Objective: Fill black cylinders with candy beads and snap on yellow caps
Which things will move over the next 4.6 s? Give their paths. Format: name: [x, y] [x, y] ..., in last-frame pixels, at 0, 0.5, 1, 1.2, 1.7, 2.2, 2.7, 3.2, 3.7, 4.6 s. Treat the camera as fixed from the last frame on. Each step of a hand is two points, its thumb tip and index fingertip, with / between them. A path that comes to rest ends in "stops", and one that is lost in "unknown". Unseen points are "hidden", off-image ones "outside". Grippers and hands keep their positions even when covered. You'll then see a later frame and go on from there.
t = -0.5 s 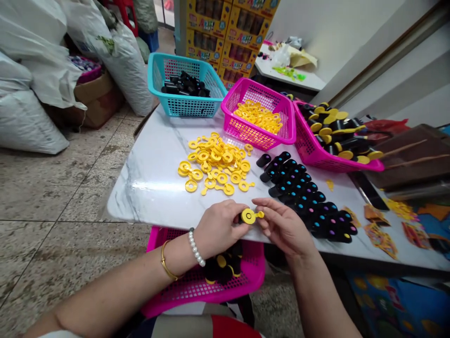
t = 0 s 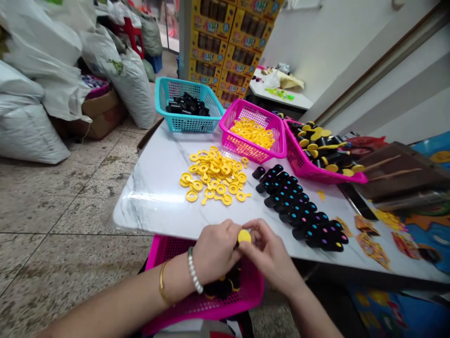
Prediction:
yellow plastic cap: [241, 196] [241, 196] [250, 204] [254, 209] [264, 254] [240, 220] [239, 220] [243, 214] [240, 222] hidden
black plastic cylinder: [259, 173] [259, 173] [261, 167] [257, 176] [239, 231] [232, 220] [232, 222] [233, 223] [234, 224] hidden
left hand: [239, 245]/[240, 235] [242, 244]/[236, 233] [263, 171]/[262, 164] [257, 185]/[258, 177] [241, 244]/[247, 218] [240, 229]/[238, 219] [241, 227]/[235, 223] [242, 215]/[239, 223] [241, 229]/[239, 222] [198, 208]/[199, 207]
right hand: [240, 237]/[242, 230] [245, 202]/[246, 191] [251, 207]/[252, 208] [258, 215]/[257, 213] [263, 247]/[258, 238] [241, 215]/[243, 216] [241, 212]/[245, 214] [242, 211]/[245, 214] [247, 213]/[242, 214] [253, 239]/[251, 243]

